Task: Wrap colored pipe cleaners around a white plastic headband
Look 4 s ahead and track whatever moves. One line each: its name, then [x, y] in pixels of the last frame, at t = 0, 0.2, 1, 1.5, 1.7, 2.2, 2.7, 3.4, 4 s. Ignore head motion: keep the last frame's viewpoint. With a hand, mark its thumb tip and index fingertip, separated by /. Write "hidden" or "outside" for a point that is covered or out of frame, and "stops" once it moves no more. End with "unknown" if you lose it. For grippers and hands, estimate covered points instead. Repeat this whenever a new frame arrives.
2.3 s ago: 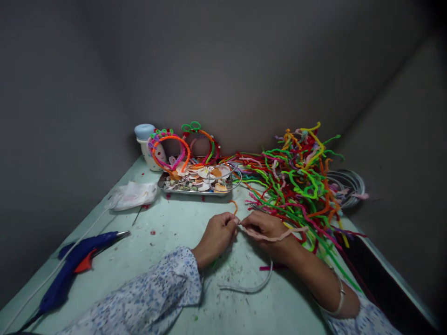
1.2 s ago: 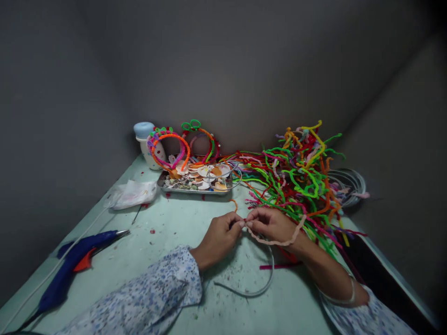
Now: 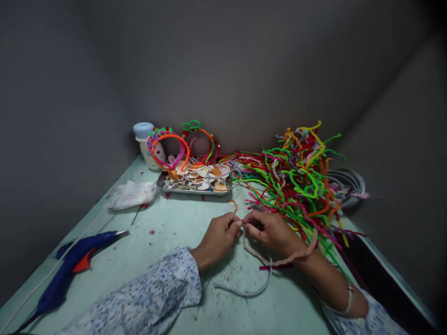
white plastic headband with green and purple wrapping: [270, 262] [271, 263] [267, 245] [255, 247] [256, 247] [257, 245] [254, 235] [258, 238] [261, 235]
pale pink pipe cleaner: [278, 263] [278, 264] [274, 254] [261, 262] [262, 261] [262, 256] [258, 252] [261, 249] [259, 247]
left hand: [241, 222]/[242, 231] [240, 222]/[241, 230] [232, 205]/[236, 209] [241, 217]/[239, 220] [240, 217]/[239, 222] [238, 218]/[237, 225] [239, 216]/[238, 222] stops
right hand: [247, 226]/[244, 228] [248, 226]/[242, 228] [248, 213]/[247, 219] [242, 218]/[240, 223] [242, 218]/[241, 224] [241, 218]/[242, 226] [245, 214]/[242, 223] [241, 218]/[245, 225] unknown

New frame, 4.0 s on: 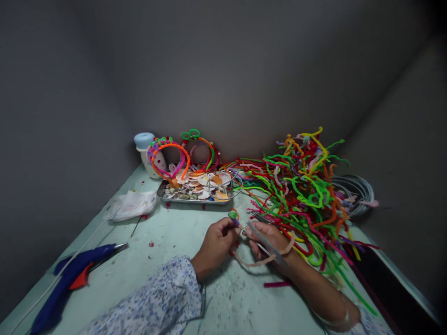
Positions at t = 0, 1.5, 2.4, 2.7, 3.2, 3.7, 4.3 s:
white plastic headband with green and purple wrapping: [264, 249] [257, 260] [259, 268] [258, 266] [250, 259] [254, 262] [258, 260]
pale pink pipe cleaner: [263, 262] [261, 272] [252, 273] [250, 275] [251, 276] [247, 274] [243, 272]

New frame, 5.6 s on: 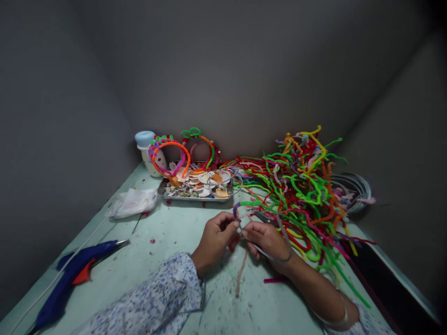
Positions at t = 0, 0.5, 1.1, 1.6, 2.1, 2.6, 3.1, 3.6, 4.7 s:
white plastic headband with green and purple wrapping: [264, 253] [265, 252] [266, 252] [265, 248] [264, 246] [258, 242] [266, 247] [255, 255] [254, 260]
pale pink pipe cleaner: [242, 268] [240, 267] [241, 270] [240, 268] [235, 262] [231, 257] [233, 247] [269, 229] [275, 255]
right hand: [242, 229]/[244, 239] [241, 229]/[245, 239] [243, 230]/[244, 239] [246, 233]/[247, 236] [245, 233]/[243, 237] [247, 231]/[241, 235] [245, 230]/[243, 228] [247, 228]/[244, 224] [244, 227]/[240, 227]

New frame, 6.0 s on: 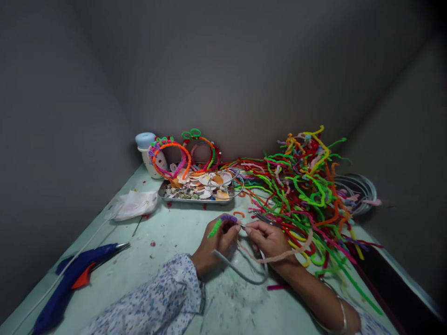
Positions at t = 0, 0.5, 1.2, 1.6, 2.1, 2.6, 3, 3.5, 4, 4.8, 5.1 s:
white plastic headband with green and purple wrapping: [263, 258] [265, 252] [267, 247] [267, 247] [260, 258] [255, 258] [253, 259] [255, 263] [255, 267] [250, 256] [252, 256]
pale pink pipe cleaner: [278, 258] [276, 255] [276, 254] [274, 258] [262, 274] [251, 269] [248, 269] [254, 277] [257, 279] [262, 212] [262, 216]
right hand: [245, 227]/[243, 231] [245, 227]/[244, 232] [249, 228]/[248, 236] [249, 228]/[250, 238] [246, 227]/[245, 232] [246, 231]/[244, 232] [246, 232]/[243, 230] [246, 233]/[241, 232] [244, 235]/[238, 232] [247, 233]/[251, 210] [246, 234]/[245, 215]

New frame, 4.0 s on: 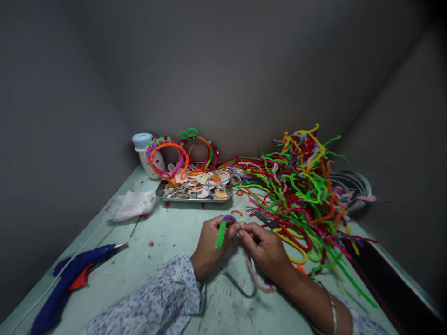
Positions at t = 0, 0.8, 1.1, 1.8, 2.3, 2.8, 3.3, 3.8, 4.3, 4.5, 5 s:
white plastic headband with green and purple wrapping: [253, 264] [247, 253] [249, 254] [251, 256] [252, 257] [252, 258] [252, 255] [253, 254] [255, 257] [255, 257] [252, 260]
pale pink pipe cleaner: [254, 276] [259, 210] [259, 214] [259, 216] [259, 216] [259, 217] [259, 219] [259, 220] [260, 226] [260, 228] [260, 235]
left hand: [241, 224]/[239, 232] [238, 220]/[237, 225] [239, 221]/[239, 225] [239, 225]/[240, 226] [239, 226]/[239, 227] [240, 226]/[239, 228] [241, 225]/[241, 228] [235, 219]/[237, 226] [233, 220]/[233, 228] stops
right hand: [242, 233]/[236, 230] [245, 231]/[249, 209] [244, 232]/[243, 214] [243, 232]/[241, 216] [243, 232]/[240, 218] [243, 234]/[239, 220] [244, 232]/[240, 223] [246, 231]/[241, 230] [245, 232]/[237, 224] [246, 233]/[235, 224] [245, 235]/[233, 223]

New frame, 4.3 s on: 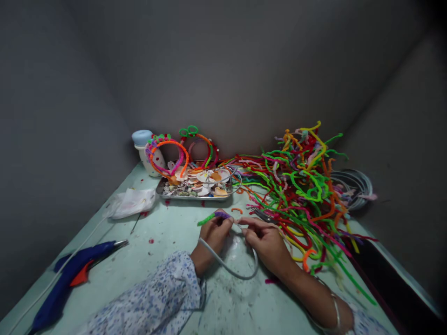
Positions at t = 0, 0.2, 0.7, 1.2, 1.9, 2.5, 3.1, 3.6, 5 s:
white plastic headband with green and purple wrapping: [255, 254] [255, 254] [252, 257] [252, 257] [252, 257] [253, 256] [256, 252] [256, 250] [260, 244]
pale pink pipe cleaner: [260, 223] [260, 225] [260, 232] [260, 247] [266, 251] [271, 272] [271, 264] [270, 264] [263, 252]

